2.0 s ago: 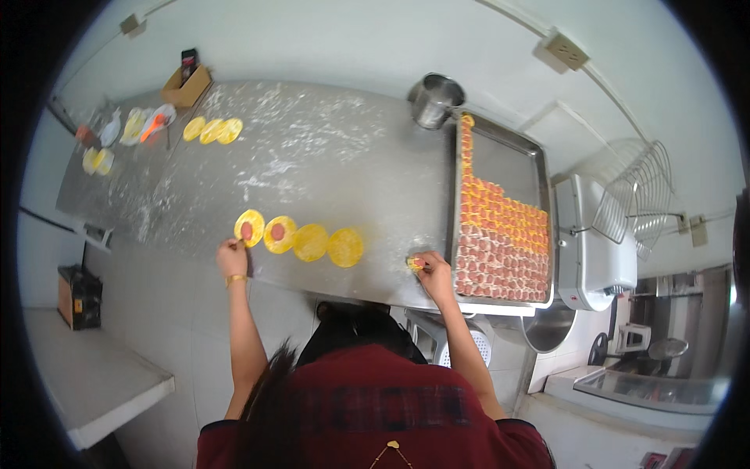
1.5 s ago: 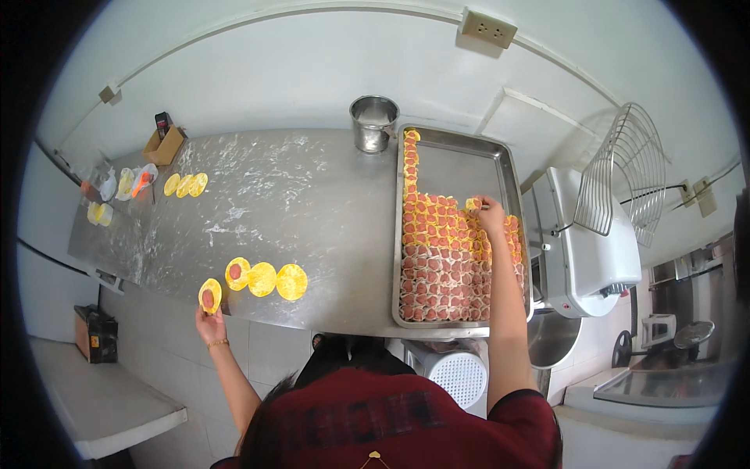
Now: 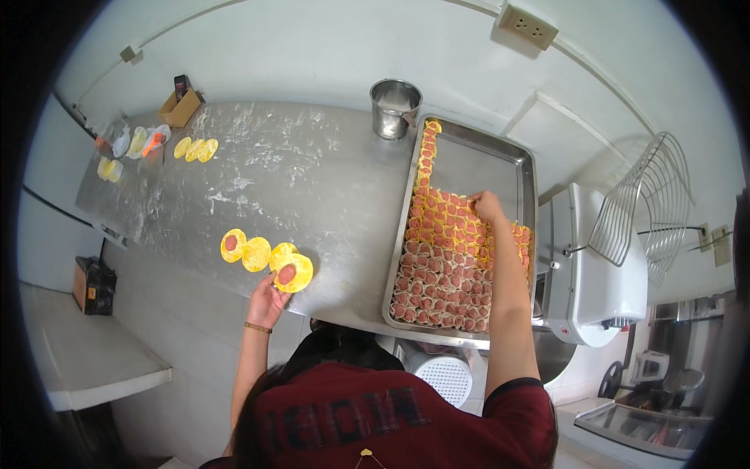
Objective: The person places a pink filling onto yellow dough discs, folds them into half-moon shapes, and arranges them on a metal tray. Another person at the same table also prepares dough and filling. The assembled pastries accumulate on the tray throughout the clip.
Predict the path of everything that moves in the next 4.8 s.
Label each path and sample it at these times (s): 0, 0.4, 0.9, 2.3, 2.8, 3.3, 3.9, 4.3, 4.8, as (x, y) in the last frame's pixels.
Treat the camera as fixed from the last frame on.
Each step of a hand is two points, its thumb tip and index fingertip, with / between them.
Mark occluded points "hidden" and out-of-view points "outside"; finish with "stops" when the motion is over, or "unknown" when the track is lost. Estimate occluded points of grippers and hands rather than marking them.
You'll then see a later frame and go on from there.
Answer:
yellow dough wrapper with pink filling: (292, 273) (319, 263) (349, 269) (352, 282) (354, 288) (359, 288) stops
left hand: (272, 274)/(282, 267) (296, 259)/(308, 251) (330, 263)/(336, 260) (343, 287)/(339, 282) (351, 294)/(348, 283) (361, 294)/(353, 284) stops
right hand: (477, 203)/(468, 197) (481, 194)/(484, 183) (363, 262)/(361, 260) (362, 291)/(361, 271) (367, 293)/(362, 281) (367, 294)/(362, 280) stops

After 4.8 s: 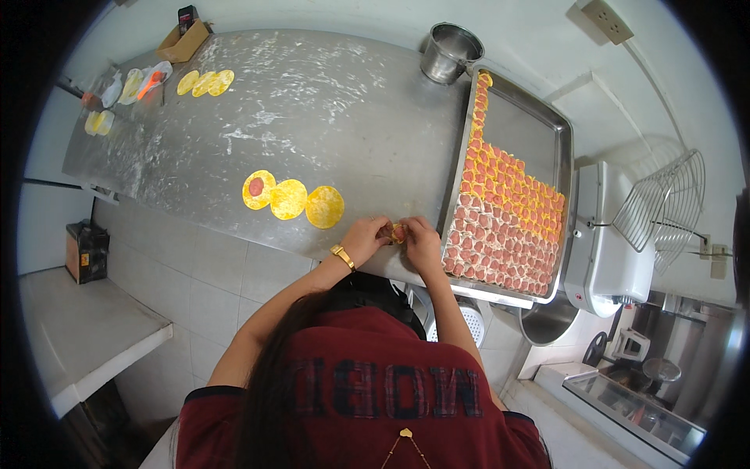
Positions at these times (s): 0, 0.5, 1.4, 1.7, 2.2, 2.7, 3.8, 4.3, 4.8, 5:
yellow dough wrapper with pink filling: (397, 233) (400, 229) (482, 183) (533, 161) (521, 163) (519, 163) hidden hidden hidden hidden
yellow dough wrapper with pink filling: (259, 189) (259, 189) (255, 189) (240, 196) (231, 216) (243, 226) (271, 232) (274, 232) (291, 217) (315, 212)
left hand: (388, 242)/(388, 230) (392, 237)/(389, 227) (245, 201)/(240, 203) (225, 200)/(228, 197) (214, 228)/(220, 217) (223, 238)/(230, 226) (248, 240)/(256, 229) (252, 241)/(259, 229) (265, 223)/(274, 211) (287, 216)/(297, 204)
right hand: (405, 236)/(402, 221) (408, 236)/(404, 221) (478, 190)/(483, 172) (529, 167)/(532, 154) (520, 165)/(519, 158) (518, 165)/(515, 161) (524, 168)/(515, 160) (523, 167)/(511, 157) (510, 164)/(498, 150) (508, 160)/(497, 144)

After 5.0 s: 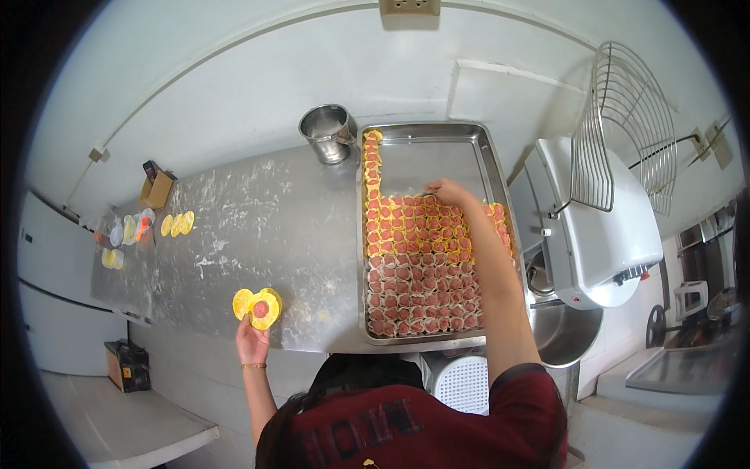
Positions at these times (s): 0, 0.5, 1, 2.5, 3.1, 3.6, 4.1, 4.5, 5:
yellow dough wrapper with pink filling: (262, 310) (285, 313) (264, 340) (322, 317) (325, 319) (320, 319) (318, 316) (325, 322) (331, 323)
left hand: (244, 317)/(251, 306) (264, 317)/(273, 306) (247, 345)/(255, 336) (311, 323)/(311, 315) (312, 327)/(310, 317) (313, 325)/(311, 318) (312, 327)/(304, 323) (326, 332)/(319, 330) (334, 330)/(323, 321)
right hand: (438, 198)/(422, 188) (410, 201)/(397, 195) (387, 178)/(381, 165) (335, 318)/(330, 309) (341, 314)/(339, 309) (330, 324)/(325, 312) (332, 319)/(329, 310) (335, 323)/(326, 313) (342, 321)/(333, 316)

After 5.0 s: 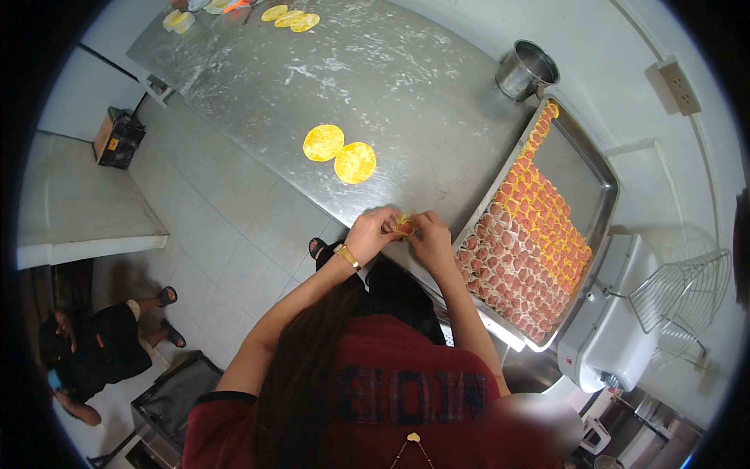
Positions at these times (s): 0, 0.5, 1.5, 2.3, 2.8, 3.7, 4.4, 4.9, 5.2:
yellow dough wrapper with pink filling: (403, 226) (402, 228) (405, 225) (526, 191) (565, 211) (560, 211) hidden hidden hidden
left hand: (399, 234)/(396, 218) (397, 235)/(390, 223) (397, 232)/(392, 220) (373, 223)/(367, 217) (365, 219)/(364, 215) (363, 214)/(362, 212) (361, 204)/(372, 192) (358, 185)/(388, 163) (392, 184)/(420, 151)
right hand: (415, 232)/(411, 221) (417, 229)/(411, 219) (414, 226)/(410, 215) (520, 200)/(526, 185) (566, 217)/(565, 206) (562, 215)/(559, 205) (524, 354)/(530, 351) (333, 374)/(338, 371) (329, 373)/(333, 371)

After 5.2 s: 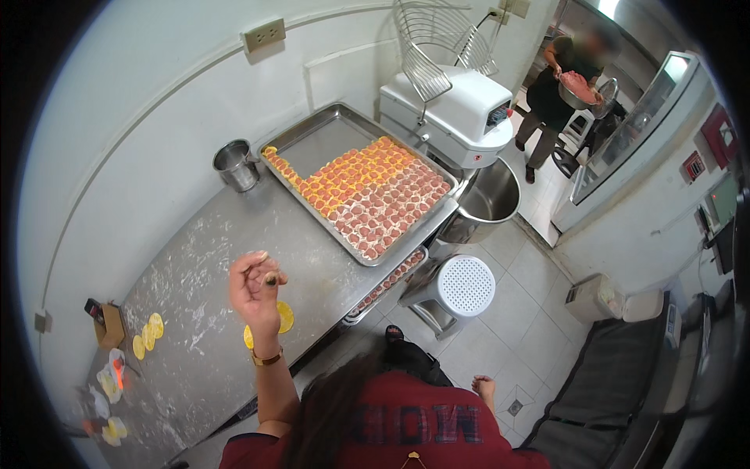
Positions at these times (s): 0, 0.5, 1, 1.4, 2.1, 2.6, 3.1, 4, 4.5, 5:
left hand: (276, 278)/(263, 259) (348, 302)/(336, 289) (357, 310)/(345, 297) (347, 304)/(336, 296) (331, 312)/(318, 310) stops
right hand: (476, 381)/(474, 377) (474, 367)/(473, 364) (475, 336)/(473, 335) (427, 203)/(425, 199) (284, 158)/(281, 156) (275, 156)/(271, 155) stops

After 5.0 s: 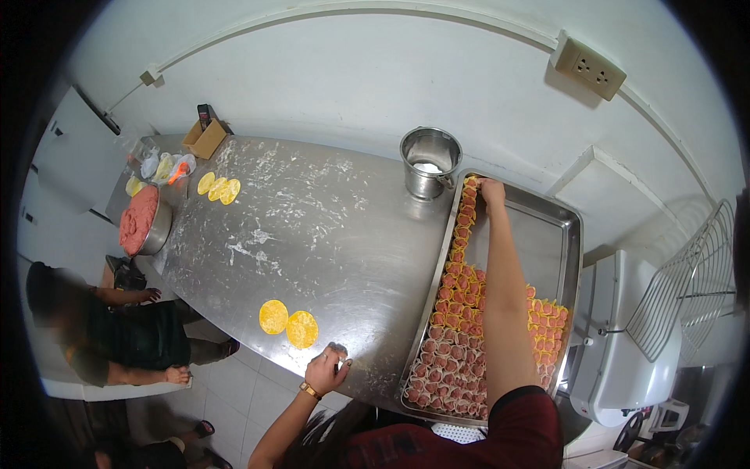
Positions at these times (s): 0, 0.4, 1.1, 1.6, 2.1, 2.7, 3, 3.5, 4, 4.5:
right hand: (478, 180)/(478, 179) (479, 180)/(477, 180) (478, 176)/(475, 177) (511, 171)/(509, 171) (495, 304)/(491, 300) (371, 354)/(368, 339) (383, 340)/(386, 326) (358, 348)/(357, 335) (380, 337)/(383, 324) (391, 368)/(392, 352)

